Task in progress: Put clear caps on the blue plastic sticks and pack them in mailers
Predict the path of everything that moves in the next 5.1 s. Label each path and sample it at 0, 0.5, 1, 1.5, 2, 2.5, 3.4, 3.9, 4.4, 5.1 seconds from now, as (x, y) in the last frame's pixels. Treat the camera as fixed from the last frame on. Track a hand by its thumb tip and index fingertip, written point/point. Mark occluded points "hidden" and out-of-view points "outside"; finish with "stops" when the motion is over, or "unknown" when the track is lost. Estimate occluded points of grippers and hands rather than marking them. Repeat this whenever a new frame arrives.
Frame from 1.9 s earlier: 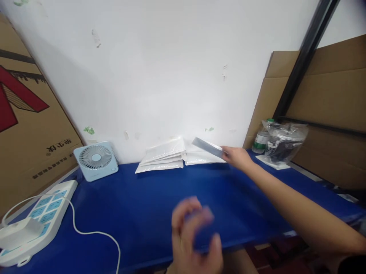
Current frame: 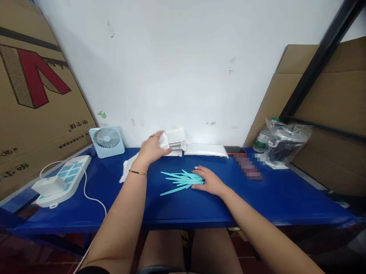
left hand: (171, 149)/(164, 132) (183, 175)/(183, 173) (186, 165)/(184, 166) (189, 175)/(186, 173) (182, 165)/(181, 167) (191, 170)/(188, 172) (176, 180)/(176, 177) (191, 166)/(190, 168) (187, 166)/(187, 164) (191, 168)/(190, 173)
right hand: (194, 187)/(191, 171) (203, 172)/(202, 171) (195, 163)/(196, 165) (201, 172)/(201, 170) (204, 164)/(206, 164) (202, 175)/(202, 174) (202, 162)/(201, 163) (198, 164)/(198, 166) (208, 163)/(208, 163) (199, 166)/(201, 167)

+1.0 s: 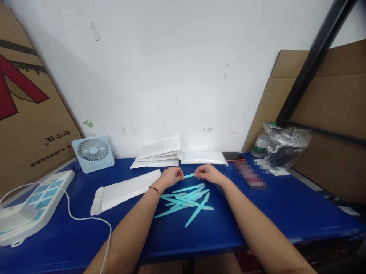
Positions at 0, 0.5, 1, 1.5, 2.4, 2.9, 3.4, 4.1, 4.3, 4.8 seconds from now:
left hand: (184, 178)/(182, 179) (188, 190)/(185, 187) (179, 179)/(178, 180) (190, 185)/(187, 186) (174, 197)/(173, 193) (189, 179)/(188, 182) (185, 179)/(185, 176) (189, 182)/(189, 187) (183, 177)/(182, 181) (194, 186)/(190, 189)
right hand: (194, 175)/(195, 177) (201, 186)/(201, 182) (204, 177)/(206, 176) (202, 190)/(202, 188) (201, 174)/(200, 175) (197, 177)/(197, 178) (207, 174)/(208, 174) (199, 180)/(201, 180) (203, 175)/(207, 175) (204, 193)/(205, 190)

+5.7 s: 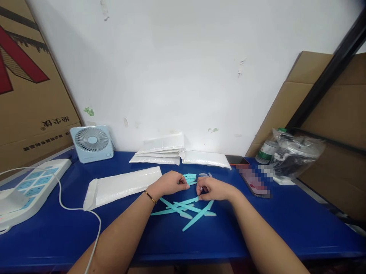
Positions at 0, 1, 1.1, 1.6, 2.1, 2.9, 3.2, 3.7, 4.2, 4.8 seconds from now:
blue plastic stick: (198, 216) (193, 198) (196, 190) hidden hidden hidden hidden hidden hidden hidden
blue plastic stick: (169, 211) (169, 211) (169, 211) (169, 211) (169, 211) (169, 211) (169, 211) (191, 198) (188, 176) hidden
blue plastic stick: (197, 210) (197, 210) (197, 210) (199, 208) (190, 184) hidden hidden hidden hidden hidden
blue plastic stick: (175, 209) (175, 209) (175, 209) (175, 209) (175, 209) (189, 192) (190, 182) hidden hidden hidden
left hand: (189, 188)/(186, 188) (200, 190)/(193, 196) (199, 191)/(192, 195) (190, 207)/(188, 201) (186, 182)/(182, 182) (185, 196)/(182, 195) (185, 183)/(182, 183) (188, 200)/(185, 200) (186, 181)/(185, 185) (184, 175)/(181, 174)
right hand: (201, 200)/(199, 197) (209, 200)/(208, 196) (206, 192)/(207, 189) (210, 174)/(209, 173) (205, 187)/(204, 184) (202, 181)/(198, 181) (201, 181)/(200, 180) (200, 189)/(198, 185) (203, 178)/(199, 177) (203, 171)/(202, 167)

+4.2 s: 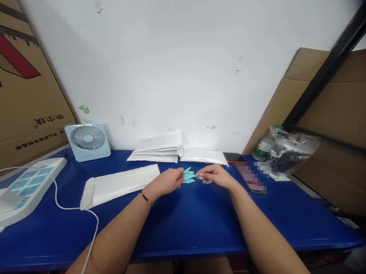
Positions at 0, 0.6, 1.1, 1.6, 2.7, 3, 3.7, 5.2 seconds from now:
blue plastic stick: hidden (181, 171) (185, 177) (186, 201) stops
blue plastic stick: hidden hidden hidden hidden (186, 172) (189, 177) (186, 193) (186, 193)
clear plastic cap: hidden (197, 167) (192, 176) (202, 202) stops
clear plastic cap: hidden hidden hidden hidden (201, 168) (200, 174) (201, 195) (201, 195)
left hand: (184, 179)/(182, 183) (182, 173)/(179, 172) (188, 181)/(184, 180) (184, 179)/(180, 173) (186, 173)/(183, 175) (189, 178)/(187, 181) (176, 171)/(176, 176) (176, 175)/(176, 178)
right hand: (200, 175)/(196, 175) (200, 169)/(200, 165) (195, 177)/(194, 174) (214, 181)/(212, 178) (201, 164)/(202, 167) (201, 166)/(200, 172) (207, 175)/(205, 176) (208, 182)/(206, 182)

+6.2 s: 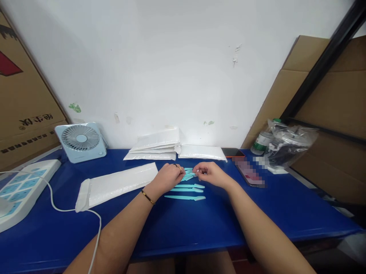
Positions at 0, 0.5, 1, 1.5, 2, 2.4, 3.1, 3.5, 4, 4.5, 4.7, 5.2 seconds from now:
left hand: (183, 174)/(183, 179) (178, 180)/(179, 178) (177, 176)/(178, 176) (182, 175)/(182, 177) (179, 179)/(179, 179) (181, 182)/(182, 183) (179, 178)/(178, 177) (180, 179)/(180, 179) (182, 181)/(182, 181) (179, 176)/(181, 175) (181, 177)/(180, 177) (183, 179)/(181, 181)
right hand: (197, 175)/(193, 174) (206, 177)/(203, 177) (203, 173)/(198, 173) (196, 174)/(192, 174) (200, 176)/(197, 177) (195, 183)/(194, 182) (201, 177)/(199, 177) (196, 178)/(196, 177) (193, 180)/(192, 179) (203, 173)/(201, 173) (202, 176)/(201, 175) (199, 176)/(198, 177)

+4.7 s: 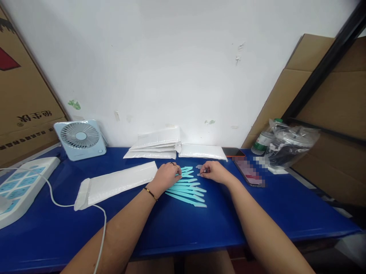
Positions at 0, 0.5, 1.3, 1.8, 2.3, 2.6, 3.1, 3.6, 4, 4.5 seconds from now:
blue plastic stick: hidden hidden hidden hidden (183, 171) (184, 171) (184, 166) (185, 164) (183, 160) (184, 163)
clear plastic cap: hidden hidden hidden (207, 169) (201, 165) (201, 166) (202, 165) (193, 164) (195, 162) (200, 162)
left hand: (181, 176)/(180, 176) (183, 178)/(181, 180) (183, 179)/(182, 179) (180, 174)/(179, 175) (180, 172)/(179, 174) (181, 171)/(180, 173) (182, 166)/(181, 168) (192, 169)/(190, 175) (186, 162)/(188, 167) (182, 164)/(181, 168)
right hand: (203, 175)/(201, 175) (199, 175)/(198, 176) (193, 178)/(190, 178) (209, 169)/(209, 169) (202, 164)/(204, 163) (201, 161)/(205, 164) (201, 160)/(203, 161) (192, 166)/(193, 162) (197, 159)/(197, 160) (202, 156)/(199, 158)

